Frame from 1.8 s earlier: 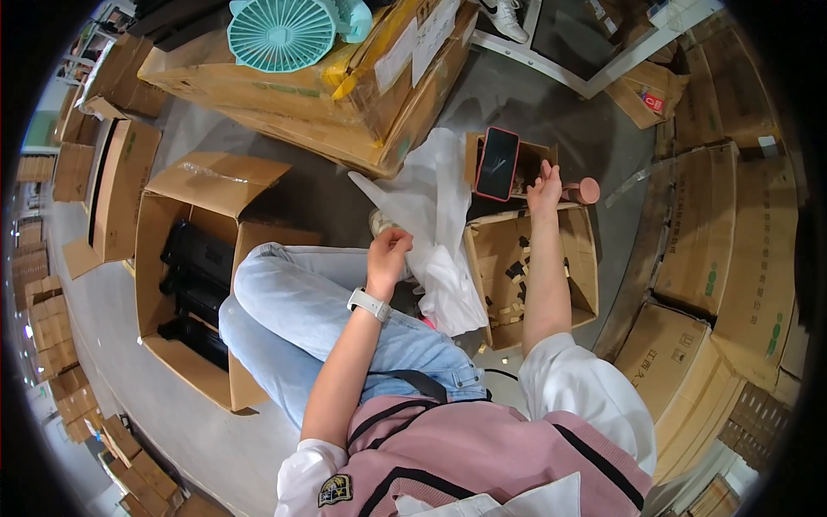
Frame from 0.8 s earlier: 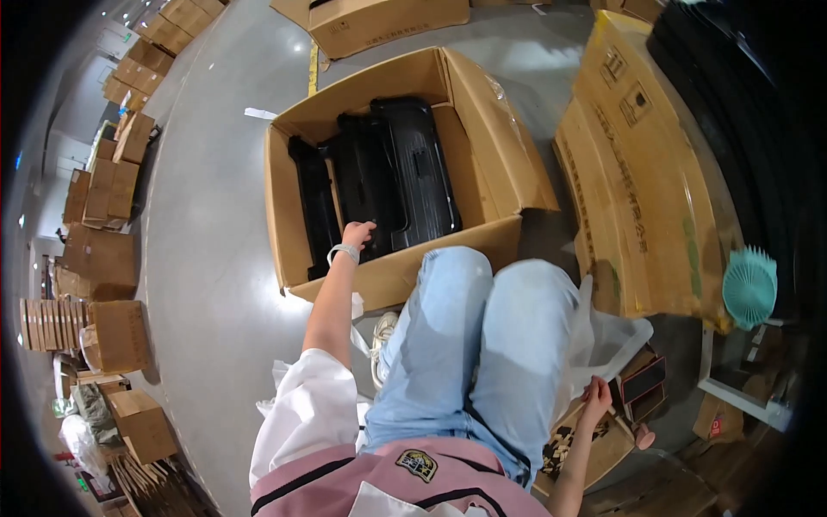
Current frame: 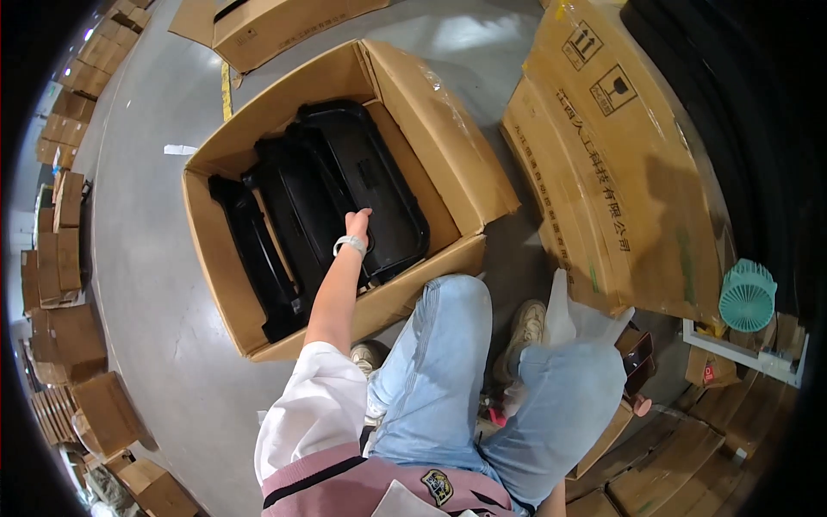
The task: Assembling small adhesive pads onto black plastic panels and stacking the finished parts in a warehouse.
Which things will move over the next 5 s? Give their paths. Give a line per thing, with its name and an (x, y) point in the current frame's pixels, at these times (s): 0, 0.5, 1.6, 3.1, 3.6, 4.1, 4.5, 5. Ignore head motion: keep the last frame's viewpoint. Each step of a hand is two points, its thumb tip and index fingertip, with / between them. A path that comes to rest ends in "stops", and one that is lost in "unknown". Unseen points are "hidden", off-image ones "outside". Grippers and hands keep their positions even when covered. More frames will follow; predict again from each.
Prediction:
black plastic panel: (372, 184) (296, 171) (442, 410) (415, 387) stops
small black adhesive pad: hidden hidden hidden hidden hidden (543, 497) (543, 475) (527, 472)
black adhesive pad strip with yellow backing: hidden hidden hidden (630, 499) (575, 512) (558, 513) (564, 516) (542, 513)
left hand: (364, 207)/(362, 212) (282, 223)/(279, 208) (403, 430)/(411, 398) (577, 501)/(583, 494) (563, 513)/(566, 505) (543, 504)/(537, 500) (533, 485)/(531, 481) (500, 477)/(498, 477)
right hand: (570, 400)/(567, 397) (556, 415)/(554, 412) (530, 420)/(538, 416) (650, 487)/(635, 486) (591, 505)/(578, 502) (546, 503)/(553, 491) (583, 488)/(561, 495) (539, 479)/(533, 472)

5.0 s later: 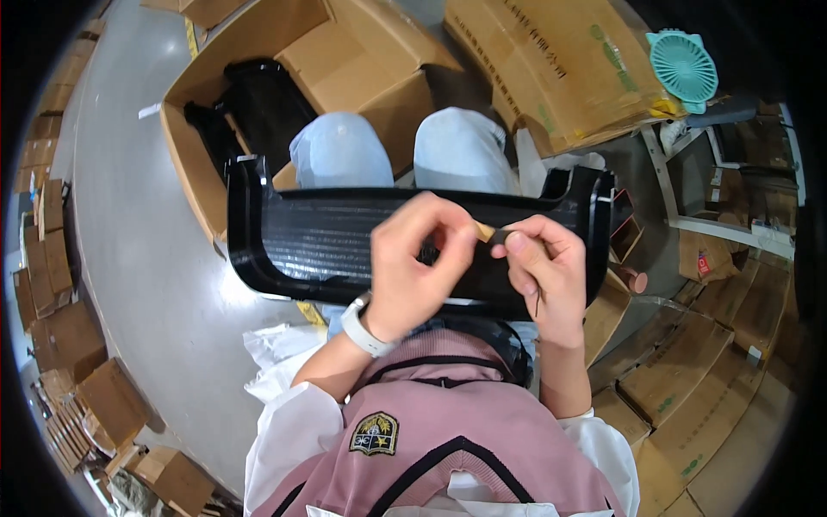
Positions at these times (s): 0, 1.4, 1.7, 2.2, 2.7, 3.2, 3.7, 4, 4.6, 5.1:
black plastic panel: (368, 246) (368, 246) (368, 246) (368, 246) (368, 246) (410, 228) (581, 65) hidden hidden hidden
small black adhesive pad: (496, 235) (450, 259) (451, 259) (449, 258) (440, 257) (440, 257) (681, 114) hidden hidden hidden
black adhesive pad strip with yellow backing: (536, 304) (467, 319) (467, 322) (476, 327) hidden hidden hidden hidden hidden hidden
left hand: (459, 228)/(455, 226) (351, 236)/(349, 238) (351, 237)/(350, 239) (349, 234)/(348, 236) (342, 266)/(326, 277) (372, 307)/(359, 313) (445, 395)/(415, 387) (460, 346)/(431, 343) (455, 270)/(434, 281) (418, 262)/(395, 262)
right hand: (513, 238)/(504, 234) (453, 277)/(457, 273) (455, 279)/(458, 275) (456, 291)/(455, 281) (557, 273)/(551, 269) (494, 319)/(502, 311) (705, 267)/(729, 280) unknown

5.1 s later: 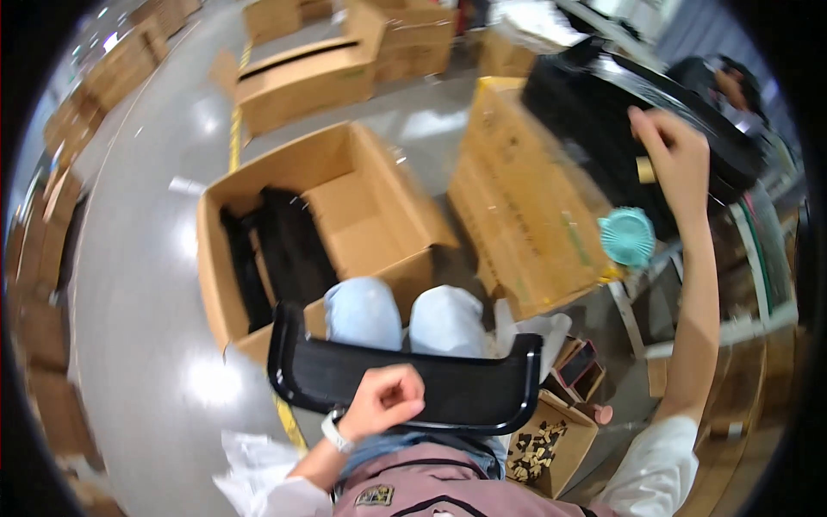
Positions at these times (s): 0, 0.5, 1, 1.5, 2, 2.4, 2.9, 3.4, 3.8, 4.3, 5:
black plastic panel: (420, 381) (394, 390) (367, 362) stops
black adhesive pad strip with yellow backing: (645, 169) (539, 358) (463, 318) (429, 357) (440, 392) (446, 393) (438, 396) (431, 399) (432, 401) (438, 389) (427, 359)
left hand: (423, 402)/(407, 401) (287, 271)/(289, 276) (287, 237)/(293, 242) (426, 363)/(417, 364) (435, 388)/(431, 387) (438, 394)/(439, 388) (438, 394)/(440, 386) (436, 400)/(434, 397) (439, 405)/(440, 405) (443, 395)/(442, 391) (427, 357)/(432, 363)
right hand: (637, 122)/(645, 140) (544, 344)/(538, 349) (469, 325)/(459, 308) (441, 358)/(428, 353) (450, 392)/(451, 384) (453, 397)/(458, 395) (453, 393)/(459, 389) (455, 405)/(461, 405) (457, 411)/(459, 413) (457, 396)/(465, 396) (465, 401)/(464, 391)

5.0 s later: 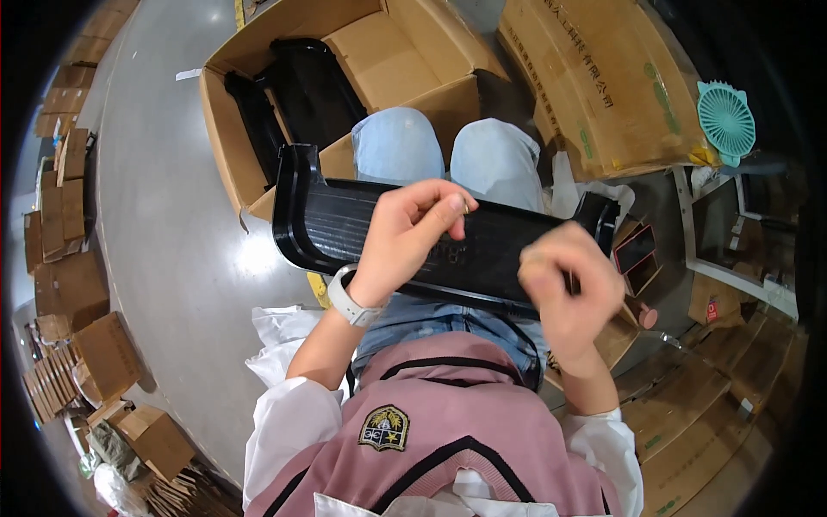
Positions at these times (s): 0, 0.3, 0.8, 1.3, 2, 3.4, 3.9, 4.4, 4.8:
small black adhesive pad: (532, 258) (519, 228) (508, 241) (498, 242) (473, 261) (465, 252) (454, 250) hidden hidden
black adhesive pad strip with yellow backing: (464, 204) (486, 239) hidden hidden hidden hidden hidden hidden (452, 252)
left hand: (463, 201)/(471, 212) (482, 228)/(499, 233) (480, 240)/(497, 253) (490, 240)/(485, 242) (386, 243)/(384, 244) (417, 264)/(414, 266) (448, 269)/(447, 270) (465, 257)/(463, 266) (443, 229)/(471, 221)
right hand: (517, 273)/(517, 257) (531, 226)/(514, 215) (512, 242)/(518, 235) (501, 248)/(509, 236) (478, 278)/(485, 274) (475, 275)/(472, 271) (492, 250)/(470, 250) (507, 236)/(479, 246) (519, 246)/(493, 245)

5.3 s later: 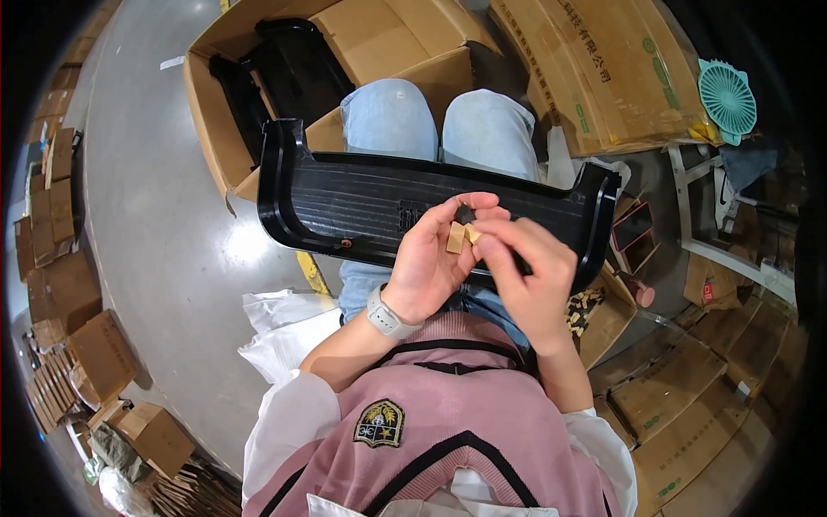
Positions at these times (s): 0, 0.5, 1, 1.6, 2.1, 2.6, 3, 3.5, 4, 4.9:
black plastic panel: (420, 207) (479, 214) (475, 192) (481, 4) (452, 15) (440, 16) stops
black adhesive pad strip with yellow backing: (460, 227) (442, 231) (469, 348) (447, 295) (428, 251) (413, 202) (403, 151) (374, 145) (366, 152) (376, 154)
left hand: (452, 197)/(492, 198) (444, 213)/(471, 205) (472, 363)/(496, 355) (455, 326)/(483, 322) (442, 265)/(460, 248) (426, 210)/(442, 204) (412, 160)/(413, 166) (374, 154)/(373, 160) (360, 155)/(363, 162) (373, 162)/(375, 161)
right hand: (486, 239)/(488, 220) (524, 303)/(549, 301) (546, 281)/(565, 279) (524, 77)/(551, 87) (452, 77)/(465, 81) (444, 66)/(443, 76) (409, 132)/(405, 140) (372, 125)/(366, 137) (361, 127)/(357, 138) (376, 136)/(381, 136)

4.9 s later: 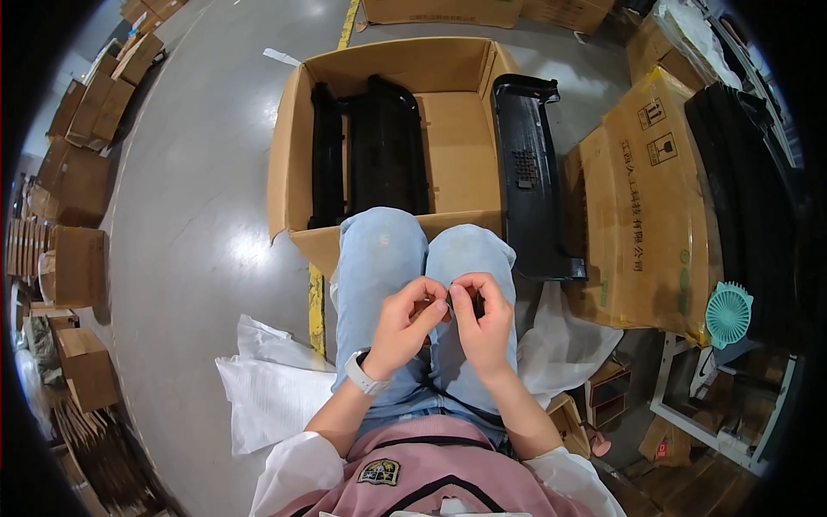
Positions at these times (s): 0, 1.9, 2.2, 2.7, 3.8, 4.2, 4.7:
black plastic panel: (388, 149) (388, 149) (388, 149) (388, 164) (305, 92) (418, 301) (453, 354)
black adhesive pad strip with yellow backing: (448, 299) (450, 284) (405, 244) (398, 265) (428, 263) (501, 438) (483, 346)
left hand: (444, 303)/(443, 301) (359, 293)/(351, 302) (335, 204)/(327, 221) (366, 173)/(345, 176) (264, 121)/(249, 143) (337, 299)/(324, 298) (402, 336)/(386, 331)
right hand: (456, 286)/(459, 287) (469, 284)/(457, 284) (428, 250)/(415, 241) (409, 271)/(393, 260) (439, 267)/(430, 263) (504, 431)/(511, 420) (489, 341)/(493, 345)

